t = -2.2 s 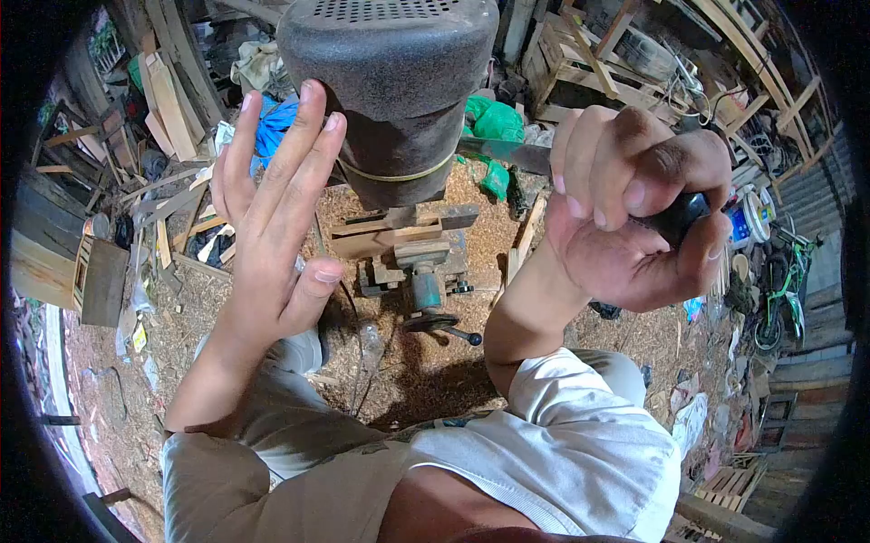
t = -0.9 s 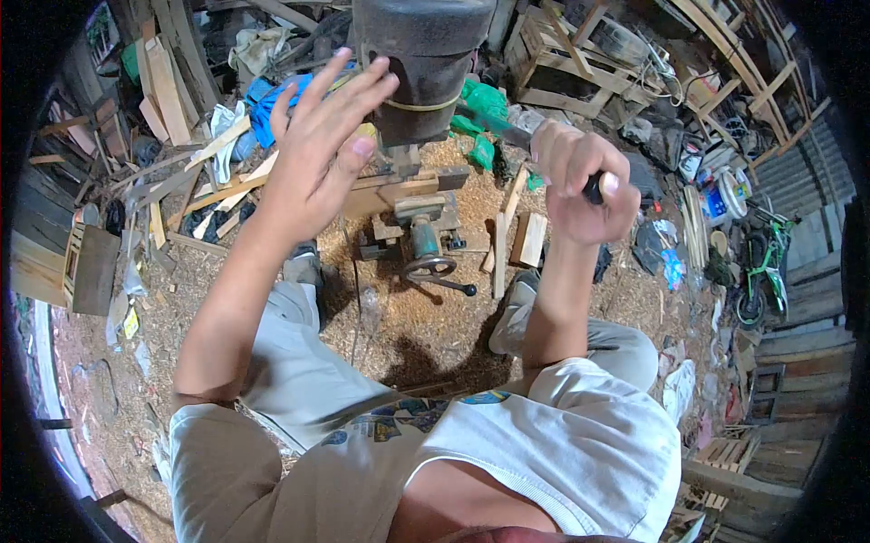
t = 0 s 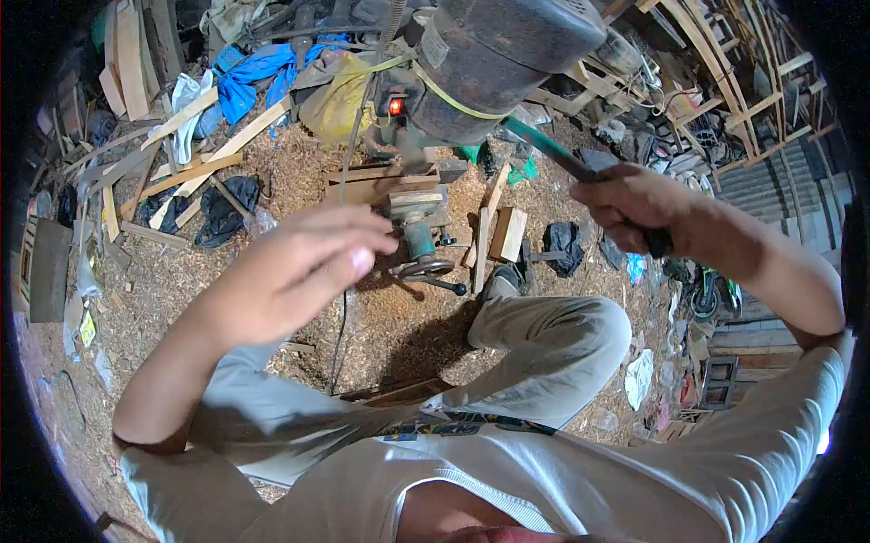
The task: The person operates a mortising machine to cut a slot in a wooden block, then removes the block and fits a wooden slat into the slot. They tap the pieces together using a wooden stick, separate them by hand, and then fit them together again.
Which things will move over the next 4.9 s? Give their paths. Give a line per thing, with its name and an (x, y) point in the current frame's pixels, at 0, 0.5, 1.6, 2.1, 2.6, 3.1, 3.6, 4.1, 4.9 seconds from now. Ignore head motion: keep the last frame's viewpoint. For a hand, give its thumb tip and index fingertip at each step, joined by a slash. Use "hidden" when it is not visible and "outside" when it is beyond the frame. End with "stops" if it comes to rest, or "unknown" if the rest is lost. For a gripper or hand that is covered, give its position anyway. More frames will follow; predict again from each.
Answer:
green machine lever with black grip: (578, 170) (546, 188) (467, 217) (510, 224) (619, 127) hidden hidden hidden hidden
left hand: (365, 254)/(384, 249) (296, 289)/(315, 266) (349, 329)/(363, 288) (380, 361)/(376, 312) (418, 337)/(406, 289) (445, 330)/(434, 286) (448, 333)/(426, 304) (447, 341)/(435, 305) (421, 374)/(391, 340)
right hand: (573, 192)/(606, 210) (544, 216)/(566, 238) (457, 253)/(460, 254) (505, 280)/(513, 240) (687, 134)/(614, 103) (535, 79)/(560, 42) (567, 21)/(516, 8) (533, 88)/(511, 88) (436, 285)/(448, 288)

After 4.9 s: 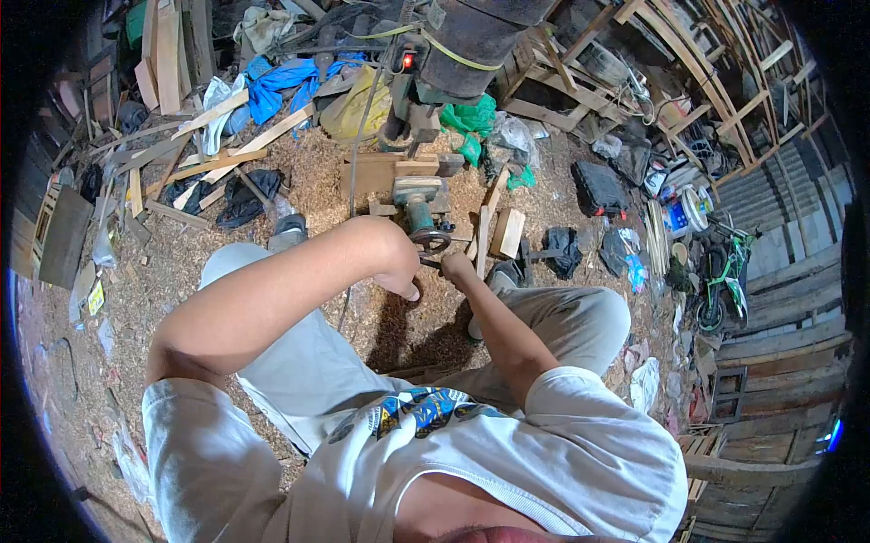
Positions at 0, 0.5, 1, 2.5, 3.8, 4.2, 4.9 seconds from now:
green machine lever with black grip: hidden hidden hidden (582, 54) (519, 135) (489, 169) (493, 174)
left hand: (414, 300)/(389, 276) (417, 300)/(393, 276) (412, 283)/(393, 260) (494, 151)/(506, 92) (405, 74)/(436, 87) (320, 46)/(393, 76) (378, 56)/(418, 88)
right hand: (437, 269)/(449, 274) (441, 261)/(444, 266) (450, 235)/(450, 258) (629, 12)/(607, 24) (510, 164)/(507, 159) (486, 211)/(501, 187) (497, 225)/(502, 186)

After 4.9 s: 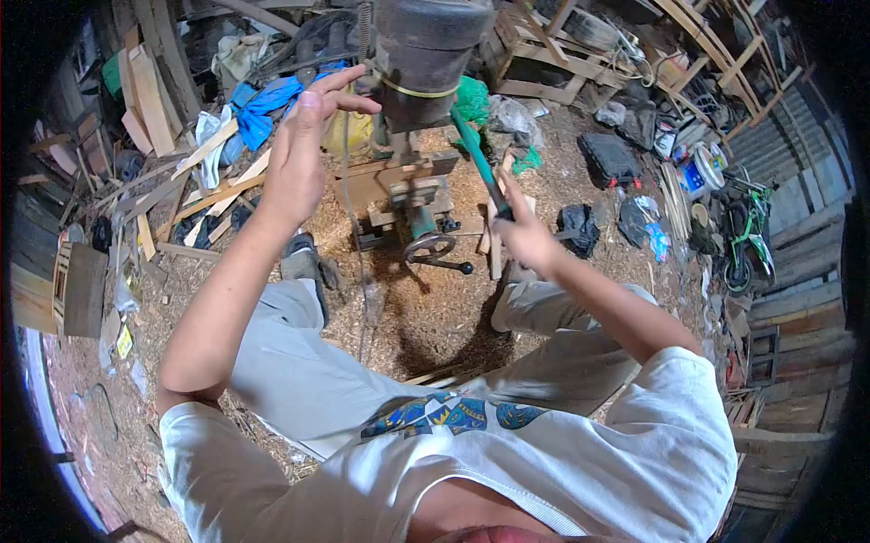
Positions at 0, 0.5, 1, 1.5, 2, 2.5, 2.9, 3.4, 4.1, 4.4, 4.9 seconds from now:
green machine lever with black grip: (484, 170) (517, 1) hidden hidden hidden hidden hidden hidden hidden hidden hidden
left hand: (310, 88)/(371, 104) (406, 93)/(437, 125) (380, 99)/(414, 120) (340, 106)/(388, 122) (342, 111)/(391, 129) (368, 109)/(367, 114) (382, 79)/(330, 35) (364, 69)/(314, 27) (398, 83)/(336, 27) (381, 76)/(328, 28) (354, 77)/(312, 36)
right hand: (495, 224)/(496, 181) (546, 18)/(513, 5) (478, 12)/(453, 10) (499, 178)/(482, 176) (456, 248)/(461, 254) (455, 249)/(459, 253) (454, 249)/(459, 254) (454, 249)/(458, 252) (454, 249)/(458, 252) (460, 246)/(470, 240) (401, 252)/(452, 225)

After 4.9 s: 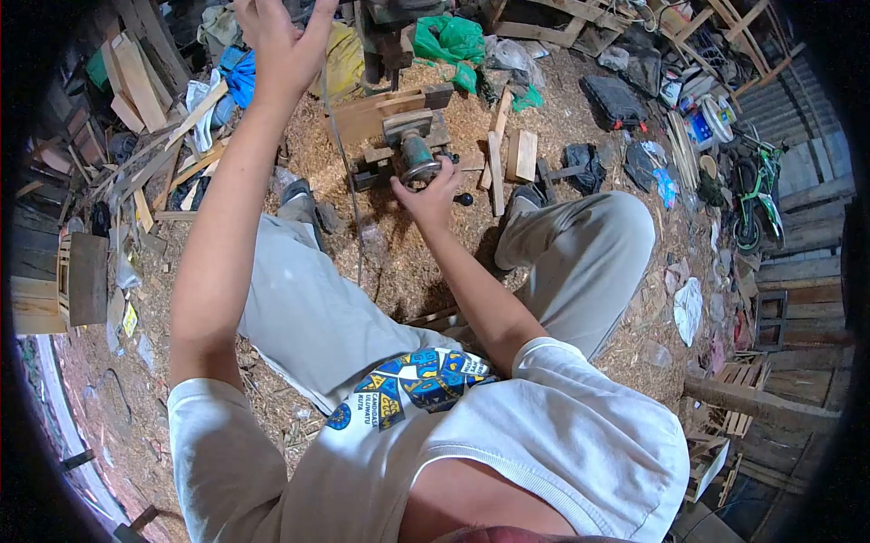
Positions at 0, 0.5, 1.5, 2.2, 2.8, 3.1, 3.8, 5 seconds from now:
slotted wooden block: (379, 113) (379, 113) (379, 113) (381, 111) (438, 98) (481, 92) (523, 103) (448, 164)
left hand: outside (308, 5)/outside (314, 7)/outside (335, 15)/outside (350, 15)/(347, 2) (366, 15)/(365, 0) (414, 57)/(406, 31) (407, 172)/(426, 145)
right hand: (395, 182)/(447, 152) (415, 171)/(452, 176) (429, 163)/(434, 174) (427, 102)/(436, 87) (485, 98)/(480, 80) (525, 86)/(518, 68) (549, 81)/(549, 61) (493, 179)/(489, 153)

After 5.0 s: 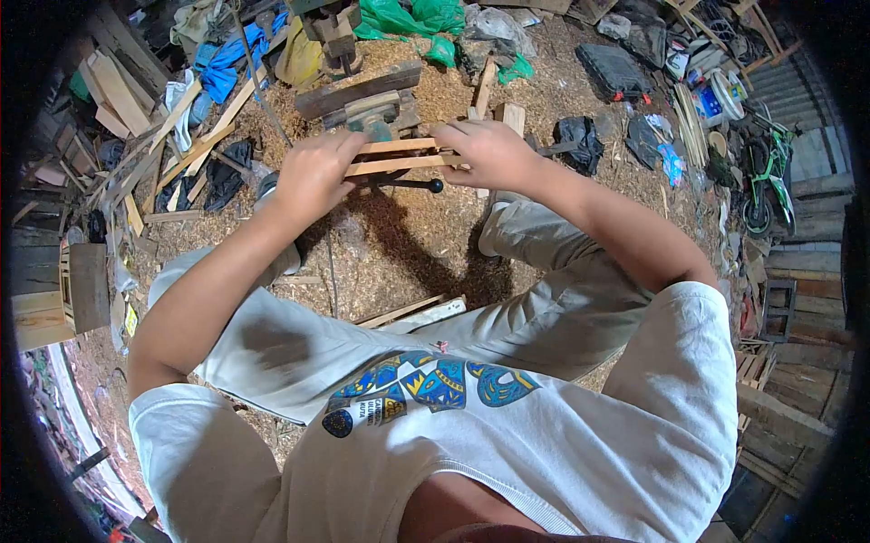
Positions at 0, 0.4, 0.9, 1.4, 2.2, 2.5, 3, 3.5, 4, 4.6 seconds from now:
slotted wooden block: (397, 156) (385, 158) (373, 157) (367, 160) (426, 104) (421, 103) (418, 113) (408, 111) (409, 116) (411, 118)
long wooden slat: (483, 98) (483, 98) (483, 98) (483, 98) (483, 98) (483, 98) (483, 98) (489, 102) (496, 112) (502, 120)
pale wooden stick: (446, 151) (446, 151) (446, 151) (446, 151) (446, 151) (446, 151) (492, 117) (488, 144) (481, 174) (481, 174)
left hand: (346, 172)/(360, 141) (336, 189)/(346, 150) (324, 188)/(337, 151) (325, 189)/(327, 150) (379, 140)/(374, 111) (380, 133)/(379, 99) (374, 138)/(378, 108) (367, 140)/(368, 108) (373, 138)/(374, 104) (375, 142)/(372, 109)
right hand: (448, 170)/(442, 140) (443, 169)/(436, 137) (433, 167)/(418, 130) (434, 167)/(425, 130) (476, 142)/(475, 132) (497, 169)/(493, 159) (478, 164)/(468, 147) (473, 163)/(478, 148) (491, 142)/(491, 145) (504, 134)/(499, 141)

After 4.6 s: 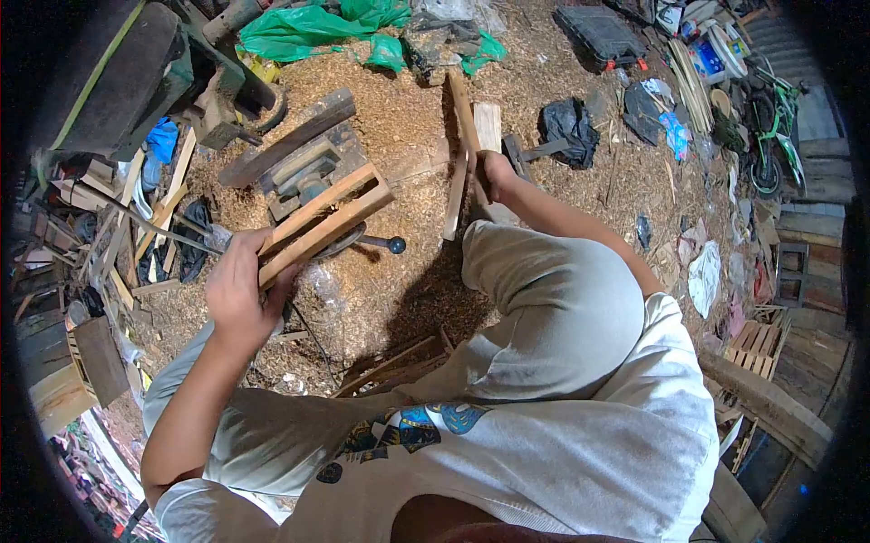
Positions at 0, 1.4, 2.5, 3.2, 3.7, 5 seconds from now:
slotted wooden block: (324, 221) (324, 256) (312, 266) (312, 259) (312, 264) (321, 276)
long wooden slat: (468, 136) (388, 143) (267, 138) (274, 169) (271, 183) (340, 287)
left hand: (290, 265)/(269, 232) (297, 283)/(274, 252) (277, 292)/(254, 242) (284, 294)/(267, 246) (288, 297)/(270, 253) (300, 305)/(283, 264)
right hand: (475, 148)/(469, 158) (396, 113)/(382, 134) (257, 223)/(254, 125) (278, 245)/(263, 167) (279, 255)/(264, 187) (326, 281)/(304, 239)

